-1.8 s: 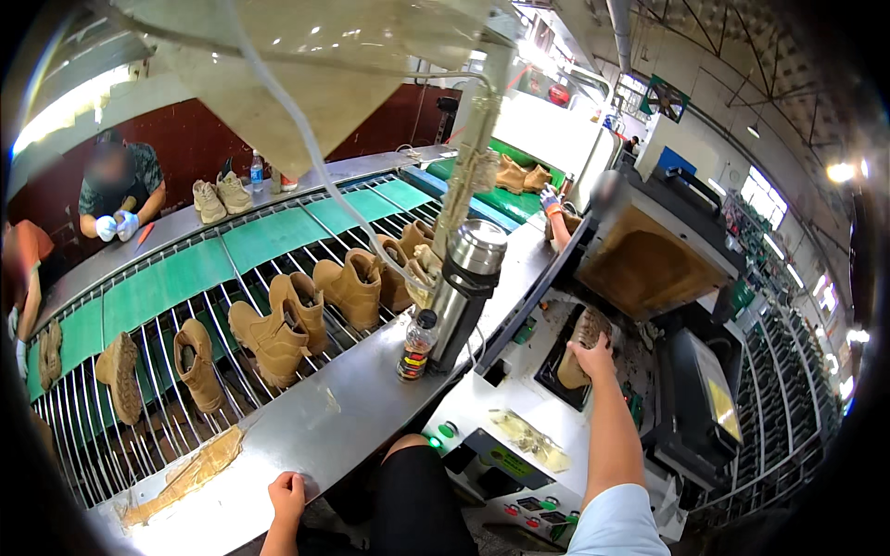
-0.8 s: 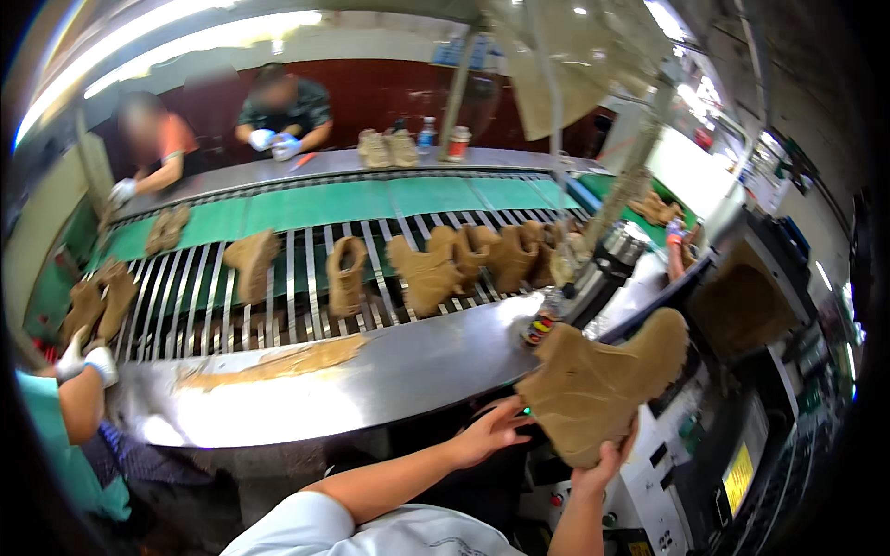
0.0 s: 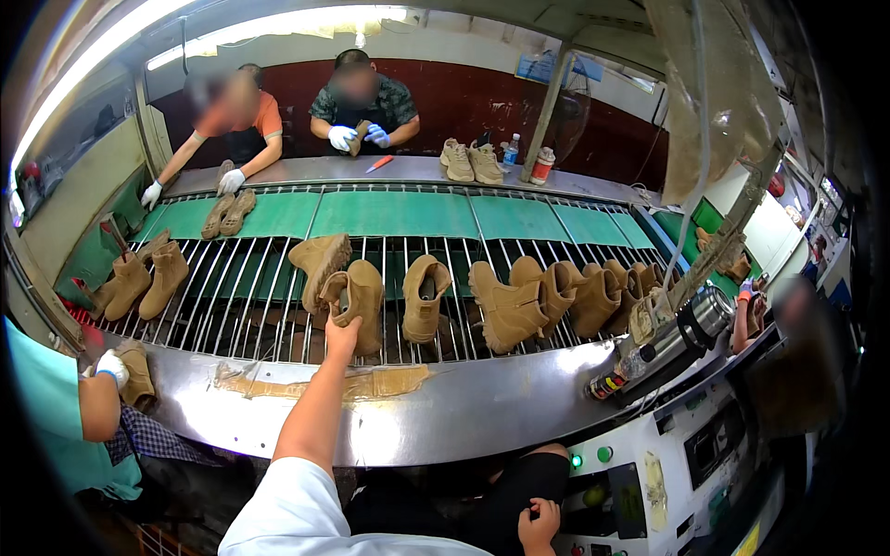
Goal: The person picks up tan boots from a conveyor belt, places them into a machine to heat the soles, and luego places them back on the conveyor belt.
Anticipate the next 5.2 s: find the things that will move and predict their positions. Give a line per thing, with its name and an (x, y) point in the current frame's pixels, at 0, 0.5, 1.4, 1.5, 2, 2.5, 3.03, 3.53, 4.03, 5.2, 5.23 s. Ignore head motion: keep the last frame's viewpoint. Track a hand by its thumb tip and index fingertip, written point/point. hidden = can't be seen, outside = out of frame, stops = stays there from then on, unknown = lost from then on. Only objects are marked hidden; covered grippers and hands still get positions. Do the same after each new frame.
tan side-zip boot: (356, 303) (376, 305) stops
tan side-zip boot: (318, 264) (322, 268) (323, 414) (369, 469) (549, 522) (589, 545) (574, 550) (596, 498) (523, 421) (536, 481) (546, 489)
left hand: (358, 318)/(342, 301) (333, 317)/(310, 299) (341, 378)/(309, 355) (379, 452)/(345, 423) (473, 494)/(468, 497) (528, 551)/(540, 533) (521, 541)/(529, 538) (541, 483)/(544, 478) (488, 454)/(470, 452) (498, 457)/(488, 466) (505, 462)/(497, 471)
right hand: (527, 511)/(533, 501) (532, 506)/(534, 502) (402, 497)/(456, 442) (371, 514)/(434, 449) (576, 518)/(571, 482) (595, 523)/(572, 506) (559, 547)/(560, 518) (630, 494)/(623, 481) (727, 443)/(737, 444) (580, 506)/(604, 477) (565, 511)/(587, 482)

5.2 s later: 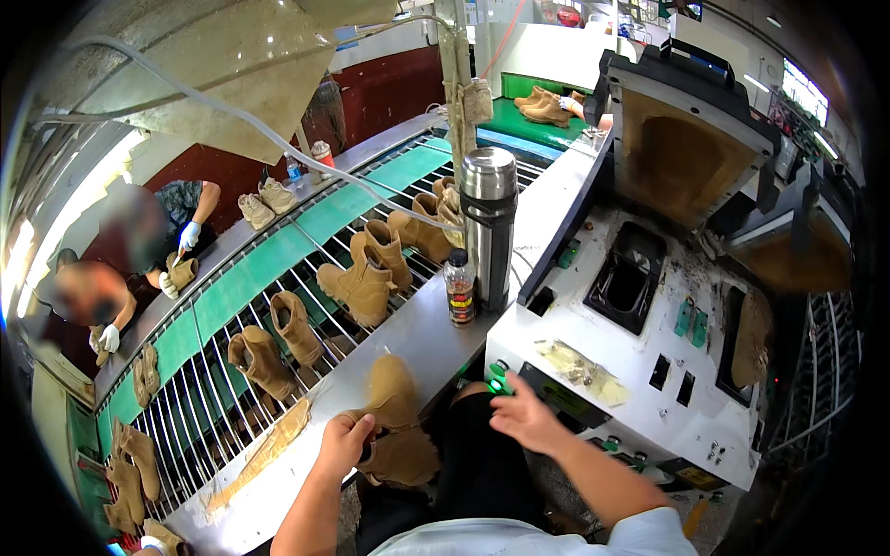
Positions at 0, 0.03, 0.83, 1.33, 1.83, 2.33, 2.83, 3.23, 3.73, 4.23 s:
tan side-zip boot: (395, 424) (401, 428) (627, 296) (612, 250) (596, 247) (628, 259) (708, 282) (755, 305) (755, 305) hidden
tan side-zip boot: (751, 338) (751, 338) (751, 338) (751, 338) (751, 338) (751, 338) (751, 338) (764, 326) (761, 339) (769, 414)
left hand: (374, 419)/(378, 430) (377, 420)/(383, 430) (378, 430)/(380, 434) (373, 450)/(376, 452) (372, 447)/(374, 450) (369, 439)/(371, 442) (381, 425)/(368, 414) (489, 387)/(500, 384) (370, 423)/(362, 415) (400, 427)/(386, 416)
right hand: (498, 416)/(512, 375) (487, 428)/(502, 389) (660, 332)/(691, 286) (656, 247)/(688, 229) (629, 267)/(660, 251) (615, 292)/(637, 257) (635, 297)/(649, 275) (742, 363)/(747, 359) (753, 347)/(780, 318) (728, 420)/(743, 417)

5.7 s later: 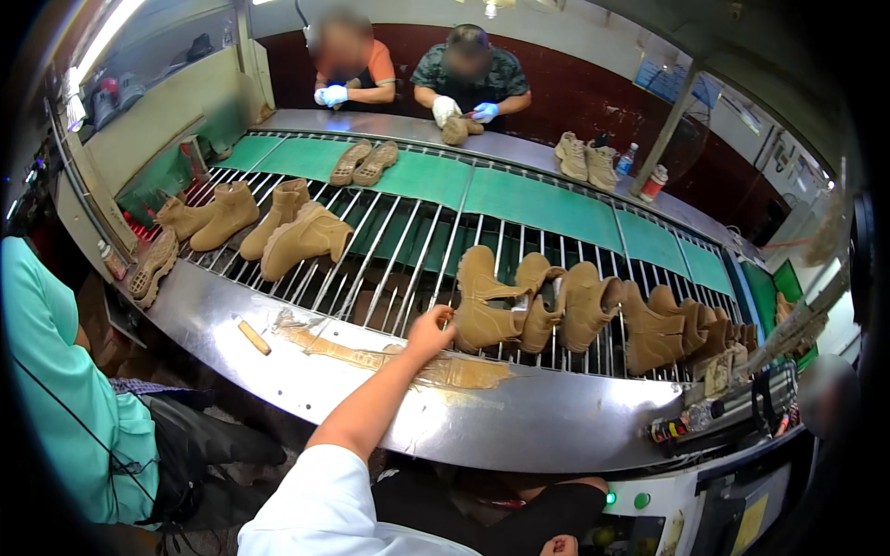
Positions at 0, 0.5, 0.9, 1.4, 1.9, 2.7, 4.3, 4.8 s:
tan side-zip boot: (305, 240) (305, 240) (290, 243) (460, 487) outside hidden hidden hidden
left hand: (454, 327)/(450, 312) (350, 257)/(330, 267) (309, 244)/(303, 258) (405, 423)/(385, 425) outside (532, 537)/(513, 544) (538, 465)/(543, 460) (500, 438)/(501, 433)
right hand: (552, 543)/(554, 540) (552, 546)/(556, 543) (545, 539)/(548, 540) (517, 508)/(476, 499) outside unknown

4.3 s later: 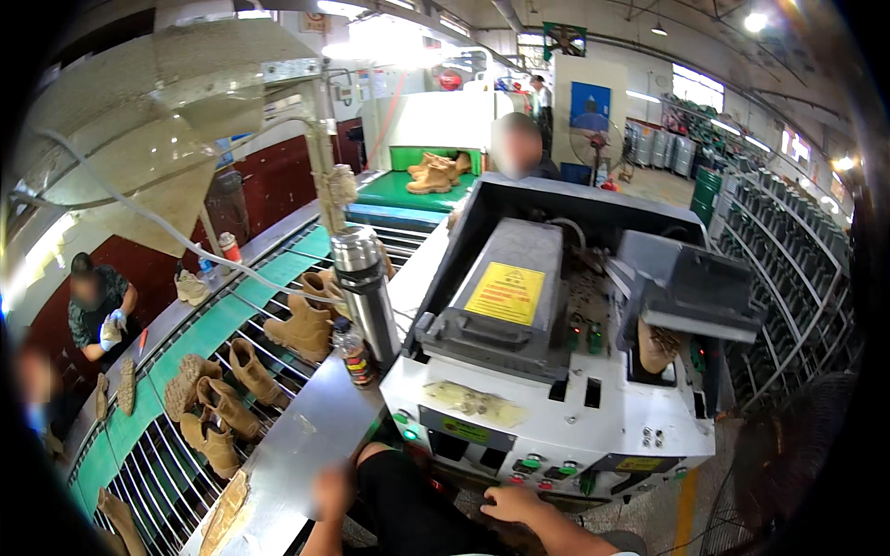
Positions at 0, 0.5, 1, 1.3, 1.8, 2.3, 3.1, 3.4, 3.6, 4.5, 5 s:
tan side-zip boot: hidden (515, 303) (524, 283) (457, 349) (193, 499) (173, 480) stops
tan side-zip boot: (188, 385) (188, 385) (188, 385) (188, 385) (188, 385) (188, 385) (196, 379) (191, 375) (166, 382) (329, 554) (403, 507)
left hand: (345, 476)/(342, 471) (314, 493)/(310, 491) (320, 497)/(322, 498) (379, 476)/(387, 451) (196, 531)/(199, 512) (194, 495)/(175, 492) (198, 409)/(174, 376) (194, 400)/(173, 368) (175, 398)/(162, 357) outside (361, 553)/(363, 531)
right hand: (483, 508)/(489, 498) (497, 308)/(533, 280) (529, 264)/(557, 243) (483, 381)/(503, 325) (360, 509)/(354, 500) (415, 493)/(416, 490) (411, 455)/(414, 455) (408, 459)/(412, 459) (387, 458)/(390, 458) outside/(377, 492) (449, 529)/(444, 466)

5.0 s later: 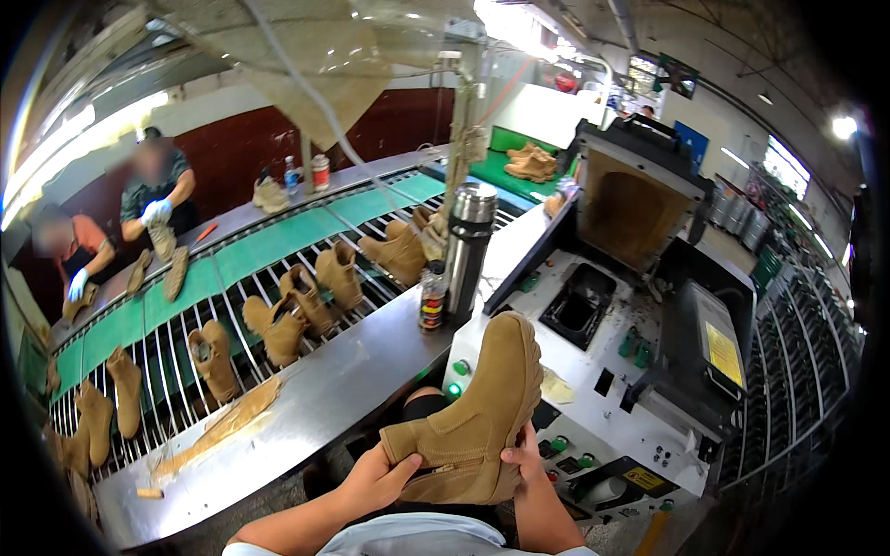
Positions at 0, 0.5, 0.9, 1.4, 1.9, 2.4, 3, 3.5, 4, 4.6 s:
tan side-zip boot: hidden (684, 366) (684, 366) (684, 366) (684, 366) (684, 366) (691, 361) (696, 359) (651, 389) (188, 430)
tan side-zip boot: (473, 421) (510, 401) (567, 338) (602, 306) (583, 294) (582, 301) (582, 301) (582, 301) hidden hidden
left hand: (417, 457)/(425, 438) (464, 421)/(455, 412) (377, 411)/(376, 419) (327, 406)/(328, 416) (325, 405)/(325, 415) (373, 394)/(378, 395) (431, 380)/(450, 386) (359, 408)/(368, 410) (438, 448)/(445, 426) (184, 462)/(194, 444)
right hand: (502, 451)/(506, 400) (533, 426)/(542, 386) (586, 349)/(615, 323) (608, 287)/(634, 284) (572, 310)/(594, 289) (610, 358)/(624, 339) (679, 382)/(707, 366) (706, 366)/(734, 350) (650, 427)/(663, 426) (420, 457)/(420, 432)

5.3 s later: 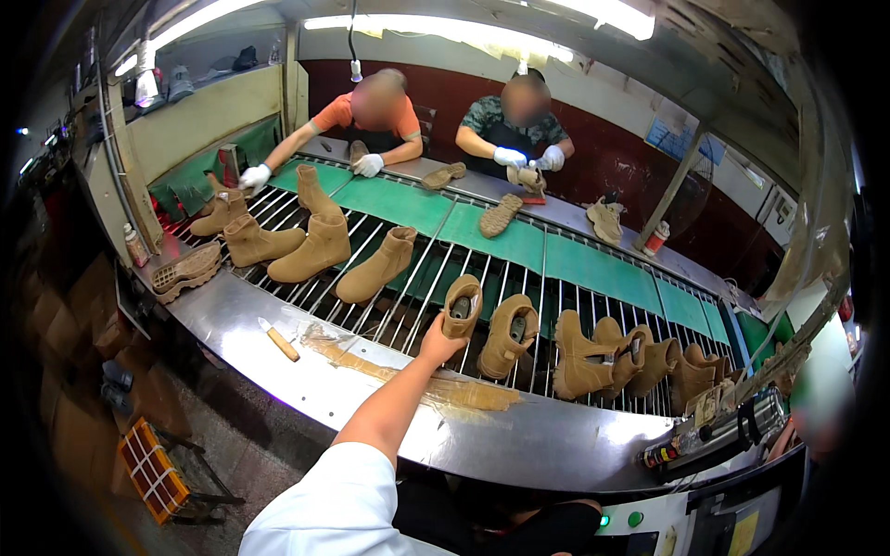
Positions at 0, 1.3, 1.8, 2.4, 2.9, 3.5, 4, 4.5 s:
tan side-zip boot: (316, 192) (316, 192) (324, 199) (314, 207) (314, 208) (347, 182) (438, 355) (550, 546)
left hand: (466, 337)/(451, 312) (297, 213)/(301, 209) (325, 195)/(304, 211) (329, 212)/(299, 218) (323, 208)/(315, 221) (344, 187)/(351, 199) (433, 346)/(453, 355) outside/(512, 516)
right hand: outside (489, 445)/(493, 442) (443, 421)/(447, 417) (434, 439)/(439, 436) (424, 445)/(430, 446) (423, 424)/(429, 423) (500, 396)/(479, 389) (609, 543)/(592, 522)

